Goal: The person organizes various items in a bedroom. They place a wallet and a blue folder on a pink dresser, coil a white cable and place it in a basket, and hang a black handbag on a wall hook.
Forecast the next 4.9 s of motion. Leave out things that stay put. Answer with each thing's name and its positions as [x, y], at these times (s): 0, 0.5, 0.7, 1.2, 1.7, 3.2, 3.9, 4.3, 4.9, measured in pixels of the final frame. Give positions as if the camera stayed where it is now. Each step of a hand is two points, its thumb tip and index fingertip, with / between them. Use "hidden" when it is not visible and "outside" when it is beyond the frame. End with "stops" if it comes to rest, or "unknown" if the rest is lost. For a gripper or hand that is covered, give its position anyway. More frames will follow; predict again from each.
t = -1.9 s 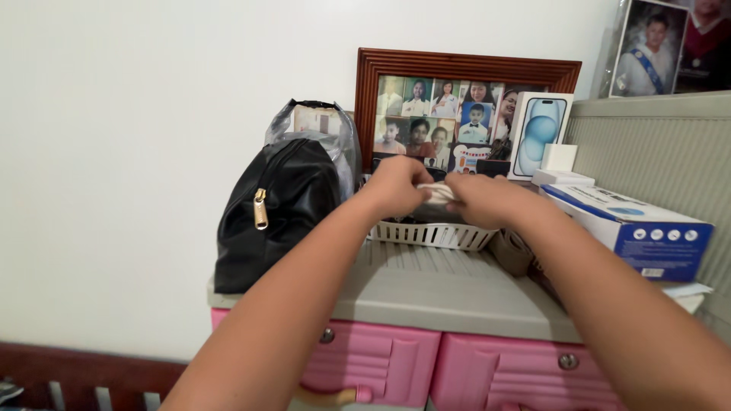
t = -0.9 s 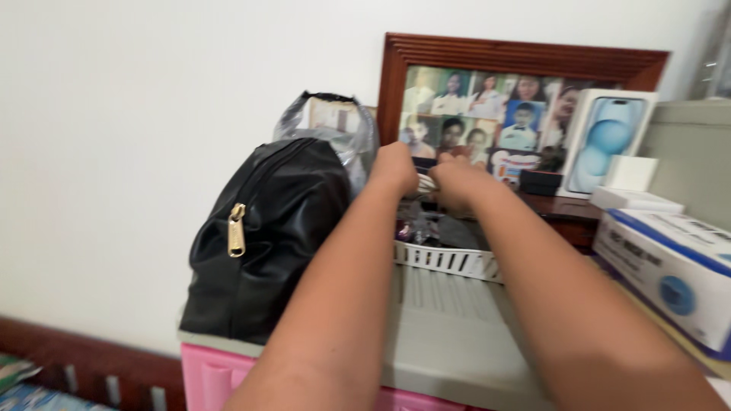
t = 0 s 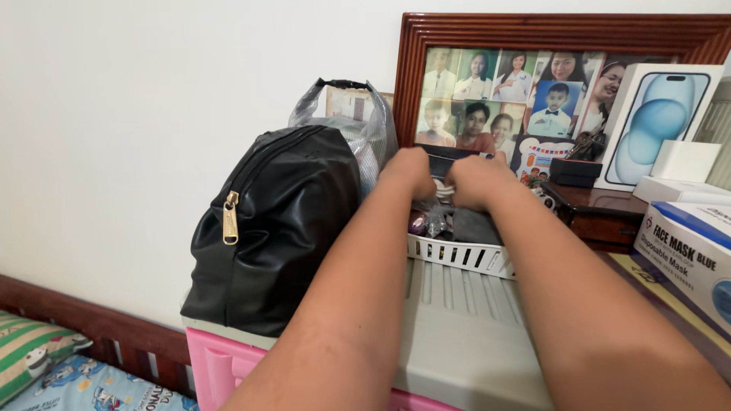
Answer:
coiled white cable: [443, 191] [448, 197] [437, 211] [437, 211] hidden hidden hidden hidden hidden
left hand: [425, 184]/[418, 173] [429, 155]/[428, 146] [458, 150]/[442, 138] [338, 105]/[343, 62] unknown
right hand: [458, 201]/[451, 192] [462, 197]/[457, 193] [462, 158]/[458, 151] [355, 46]/outside outside outside outside outside outside

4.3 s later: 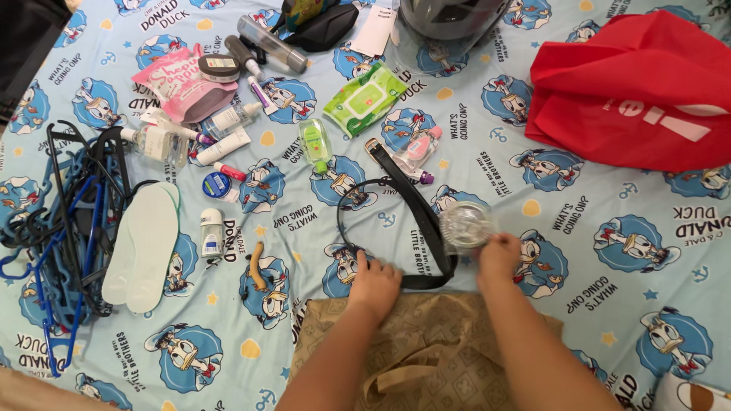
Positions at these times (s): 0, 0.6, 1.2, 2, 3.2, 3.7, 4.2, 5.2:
round clear glass dish: [466, 226] [510, 266] stops
black belt with gold buckle: [417, 281] [427, 266] [429, 361] [434, 353] [454, 346] [431, 394] outside outside
left hand: [390, 283]/[394, 272] [428, 368]/[435, 351] [454, 398]/[446, 390] [338, 360]/[349, 355] [414, 384]/[374, 398] [382, 302]/[351, 337] outside outside
right hand: [492, 235]/[496, 233] [496, 300]/[465, 294] outside outside outside/[570, 398] outside outside outside

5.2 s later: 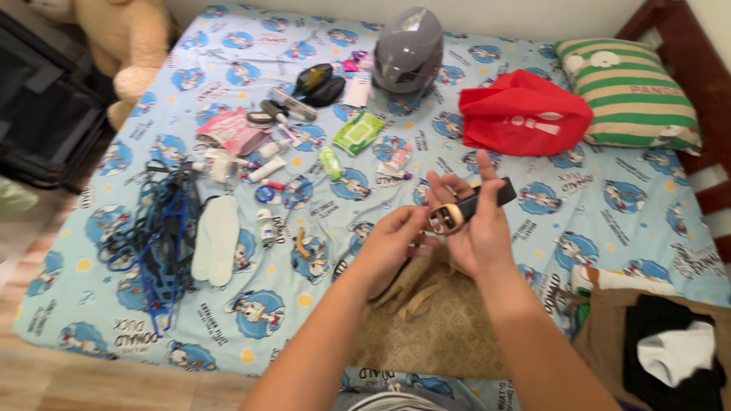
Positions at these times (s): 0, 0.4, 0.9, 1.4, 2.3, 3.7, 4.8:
black belt with gold buckle: [457, 210] [366, 221] [250, 231] outside outside hidden hidden
left hand: [425, 223]/[431, 221] [339, 202]/[337, 206] [182, 203]/[156, 178] outside unknown
right hand: [503, 182]/[480, 156] [407, 187]/[397, 184] [256, 198]/[247, 187] outside outside unknown

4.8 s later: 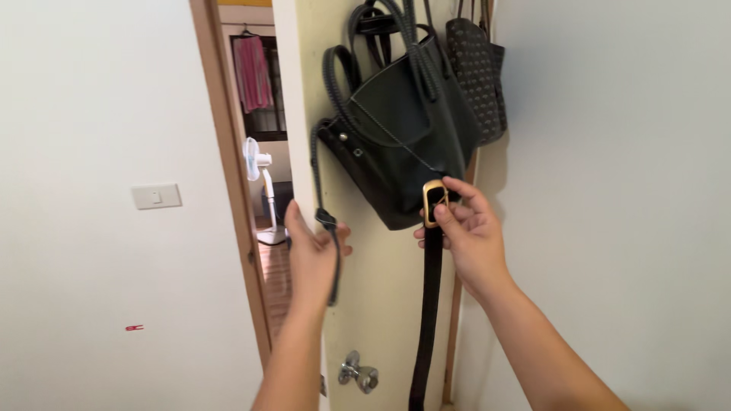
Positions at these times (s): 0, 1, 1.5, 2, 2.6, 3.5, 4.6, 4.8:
black belt with gold buckle: [429, 297] [450, 219] [442, 164] [394, 99] [392, 37] [366, 4] [375, 14] [381, 6]
black leather handbag: [402, 143] [371, 151] [380, 125] [360, 104] [344, 72] [330, 49] stops
cream wooden door: [371, 268] outside stops
left hand: [343, 228]/[292, 206] [339, 184]/[297, 162] [326, 112]/[316, 109] [314, 41]/[318, 41] outside outside outside outside
right hand: [440, 207]/[444, 181] [446, 133]/[440, 116] [428, 52]/[433, 55] [379, 12]/[381, 17] outside outside outside outside

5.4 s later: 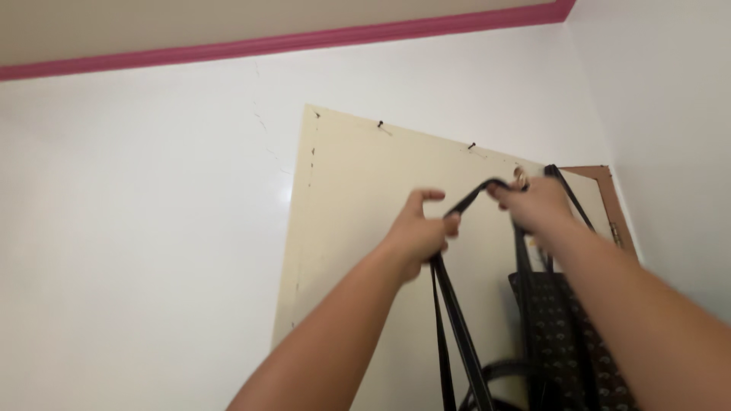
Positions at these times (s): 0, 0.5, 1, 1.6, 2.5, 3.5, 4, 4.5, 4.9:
black belt with gold buckle: [565, 303] [620, 297] [557, 272] [544, 327] [566, 359] [569, 333] [568, 289] [569, 280] [561, 280]
black leather handbag: [491, 377] outside [508, 368] [506, 372] outside [473, 367] [482, 326] [486, 303] [476, 317]
left hand: [460, 219]/[445, 195] [437, 168]/[444, 159] [476, 189]/[464, 205] [482, 161]/[485, 181] [467, 162]/[475, 189] [467, 151]/[418, 120] [470, 165]/[451, 119] [468, 163]/[455, 115] [470, 155]/[453, 116]
right hand: [489, 188]/[505, 194] [520, 168]/[530, 177] [497, 160]/[502, 174] [495, 139]/[484, 158] [510, 226]/[494, 241] [465, 186]/[471, 219] [478, 156]/[484, 186] [489, 153]/[493, 175] [476, 166]/[480, 178]

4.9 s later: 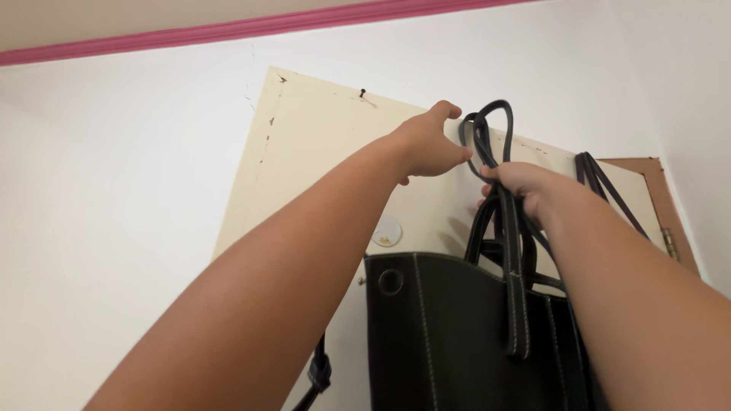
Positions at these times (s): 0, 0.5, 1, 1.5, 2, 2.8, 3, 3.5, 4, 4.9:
black belt with gold buckle: [569, 303] [548, 322] [538, 313] [530, 306] [525, 299] [543, 294] [552, 301] [555, 330] [513, 335] [349, 332]
black leather handbag: [468, 337] [455, 362] [475, 370] [465, 356] [454, 349] [461, 344] [465, 348] [479, 365] [456, 410] [456, 410]
left hand: [468, 155]/[454, 112] [477, 162]/[465, 148] [492, 168]/[478, 170] [454, 166]/[457, 166] [438, 164]/[437, 157] [445, 155]/[448, 158] [449, 154]/[452, 155] [459, 196]/[456, 182] [468, 171]/[453, 175] [318, 184]/[326, 173]
right hand: [481, 171]/[485, 184] [473, 184]/[477, 205] [482, 191]/[479, 214] [505, 168]/[500, 193] [499, 158]/[489, 180] [494, 170]/[495, 200] [490, 185]/[497, 210] [503, 174]/[503, 210] [479, 177]/[470, 185] [335, 212]/[334, 223]

